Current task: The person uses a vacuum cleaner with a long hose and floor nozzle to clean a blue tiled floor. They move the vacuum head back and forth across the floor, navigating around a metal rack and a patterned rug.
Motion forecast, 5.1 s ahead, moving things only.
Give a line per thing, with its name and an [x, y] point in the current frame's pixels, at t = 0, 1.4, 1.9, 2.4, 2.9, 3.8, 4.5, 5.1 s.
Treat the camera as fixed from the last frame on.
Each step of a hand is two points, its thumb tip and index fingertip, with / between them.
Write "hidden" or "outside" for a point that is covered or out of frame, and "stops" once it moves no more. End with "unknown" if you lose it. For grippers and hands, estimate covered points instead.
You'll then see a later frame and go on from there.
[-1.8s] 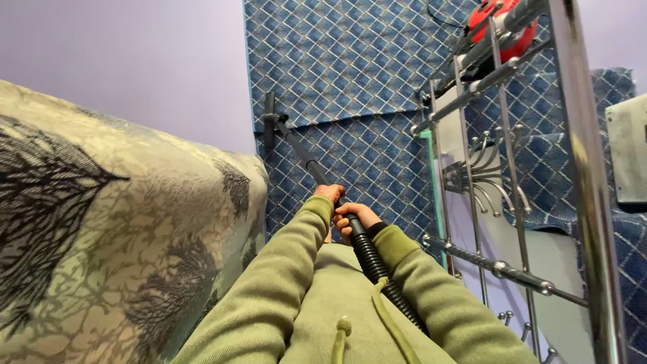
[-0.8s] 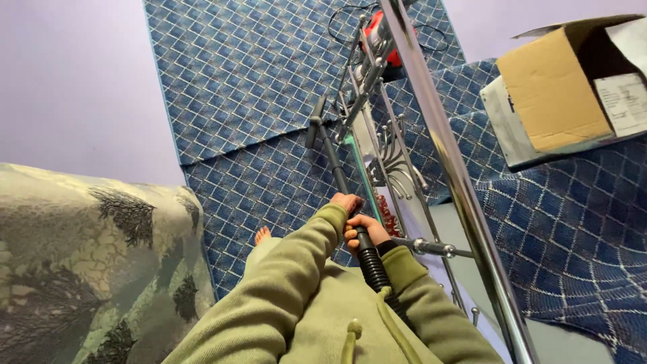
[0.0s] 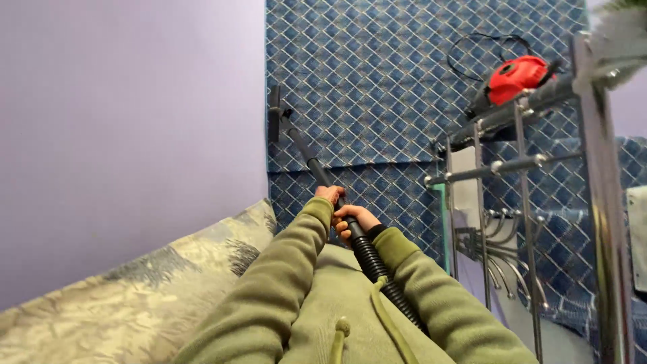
black vacuum wand with hose and floor nozzle: [318, 173] [428, 124] [323, 68] [338, 60] [427, 61] outside outside outside
left hand: [348, 197]/[338, 196] [430, 152]/[435, 154] [348, 102]/[352, 103] [367, 94]/[367, 97] [447, 110]/[449, 109] [343, 3]/[350, 11] outside outside
right hand: [336, 217]/[335, 216] [439, 167]/[438, 170] [343, 93]/[342, 96] [366, 74]/[366, 79] [451, 78]/[450, 84] outside outside outside

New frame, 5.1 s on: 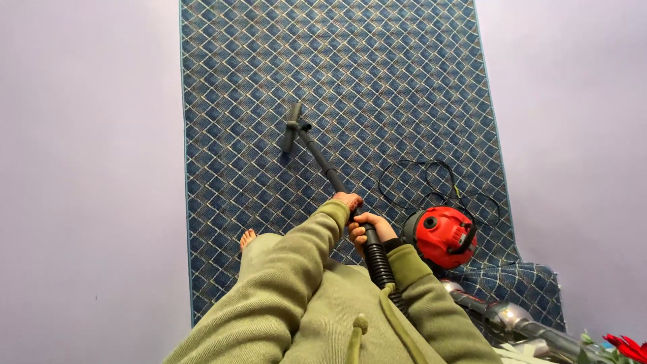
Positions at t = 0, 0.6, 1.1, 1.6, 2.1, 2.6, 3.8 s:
black vacuum wand with hose and floor nozzle: [335, 179] [274, 119] [214, 102] [275, 95] [351, 98] [316, 53] [305, 22]
left hand: [354, 209]/[359, 214] [297, 142]/[295, 148] [251, 129]/[247, 135] [312, 129]/[302, 130] [371, 134]/[373, 139] [335, 97]/[339, 101] [328, 62]/[334, 69]
right hand: [354, 220]/[354, 223] [285, 159]/[286, 161] [231, 129]/[233, 133] [302, 117]/[302, 121] [366, 123]/[365, 128] [323, 75]/[323, 80] [322, 34]/[321, 40]

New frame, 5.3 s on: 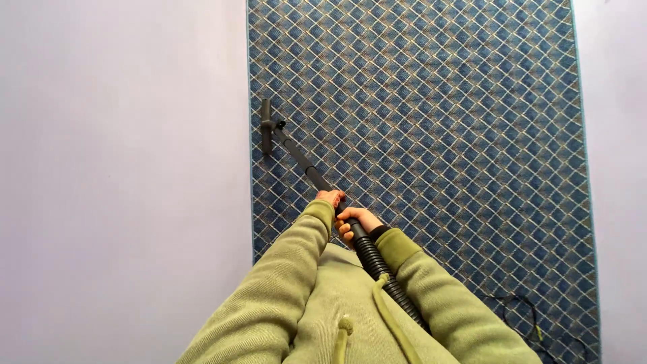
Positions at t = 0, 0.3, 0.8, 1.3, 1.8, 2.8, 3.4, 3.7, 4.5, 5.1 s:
black vacuum wand with hose and floor nozzle: [315, 177] [343, 177] [439, 194] [437, 160] [321, 100] [415, 105] [442, 72] [381, 43] [371, 30] [458, 39]
left hand: [342, 207]/[346, 208] [368, 208]/[371, 211] [453, 230]/[453, 235] [443, 197]/[443, 195] [348, 138]/[348, 134] [432, 145]/[433, 150] [449, 115]/[445, 116] [391, 87]/[395, 94] [387, 68]/[391, 78] [458, 88]/[457, 96]
right hand: [338, 221]/[339, 221] [369, 219]/[368, 220] [459, 243]/[455, 245] [438, 209]/[437, 210] [340, 132]/[339, 135] [453, 132]/[449, 137] [453, 107]/[450, 110] [401, 72]/[399, 76] [400, 47]/[399, 52] [478, 59]/[475, 64]

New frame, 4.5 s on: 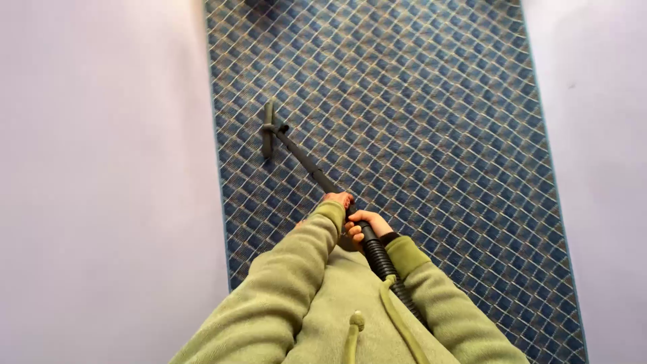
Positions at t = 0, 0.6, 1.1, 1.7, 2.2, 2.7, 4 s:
black vacuum wand with hose and floor nozzle: [322, 180] [410, 189] [393, 148] [274, 100] [306, 106] [383, 134] [380, 20]
left hand: [345, 204]/[351, 210] [417, 224]/[417, 228] [405, 183]/[392, 179] [301, 142]/[300, 141] [328, 155]/[327, 153] [391, 175]/[390, 179] [389, 57]/[389, 67]
right hand: [350, 219]/[350, 222] [428, 236]/[426, 239] [394, 191]/[392, 193] [293, 125]/[291, 129] [325, 129]/[322, 133] [399, 171]/[395, 175] [384, 56]/[382, 60]

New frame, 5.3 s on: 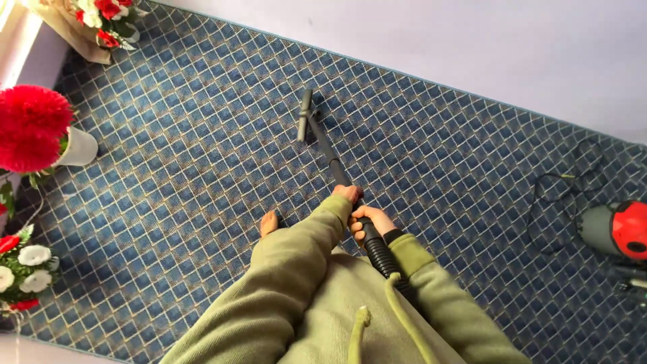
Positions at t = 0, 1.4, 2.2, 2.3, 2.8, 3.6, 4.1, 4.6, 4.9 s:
black vacuum wand with hose and floor nozzle: [338, 171] [324, 125] [460, 237] [473, 238] [483, 203] [451, 185] [498, 239] [537, 303] [548, 269]
left hand: [365, 205]/[357, 201] [342, 149]/[332, 154] [451, 264]/[446, 263] [458, 268]/[453, 267] [473, 233]/[461, 227] [431, 211]/[427, 210] [471, 269]/[465, 271] [494, 323]/[487, 326] [503, 287]/[495, 286]
right hand: [352, 215]/[353, 218] [342, 167]/[341, 172] [445, 277]/[438, 276] [459, 280]/[448, 279] [456, 268]/[453, 266] [456, 214]/[452, 218] [520, 286]/[518, 290] [562, 351]/[552, 351] [563, 311]/[558, 313]

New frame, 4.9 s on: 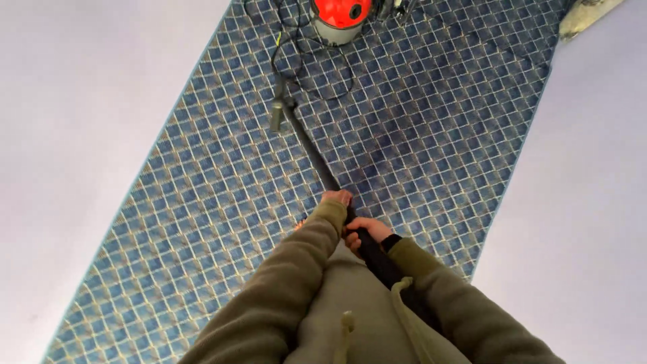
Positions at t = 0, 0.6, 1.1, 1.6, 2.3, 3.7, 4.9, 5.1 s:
black vacuum wand with hose and floor nozzle: [327, 177] [320, 173] [422, 168] [470, 151] [440, 101] [581, 65] [599, 36] [628, 34]
left hand: [348, 199]/[345, 204] [333, 201]/[331, 202] [430, 195]/[426, 201] [465, 184]/[461, 189] [429, 145]/[431, 153] [551, 116]/[548, 124] [581, 85]/[577, 93] [600, 78]/[595, 87]
right hand: [346, 229]/[349, 231] [346, 201]/[350, 203] [469, 205]/[471, 208] [506, 185]/[507, 188] [482, 123]/[482, 126] [632, 70]/[628, 75] outside outside

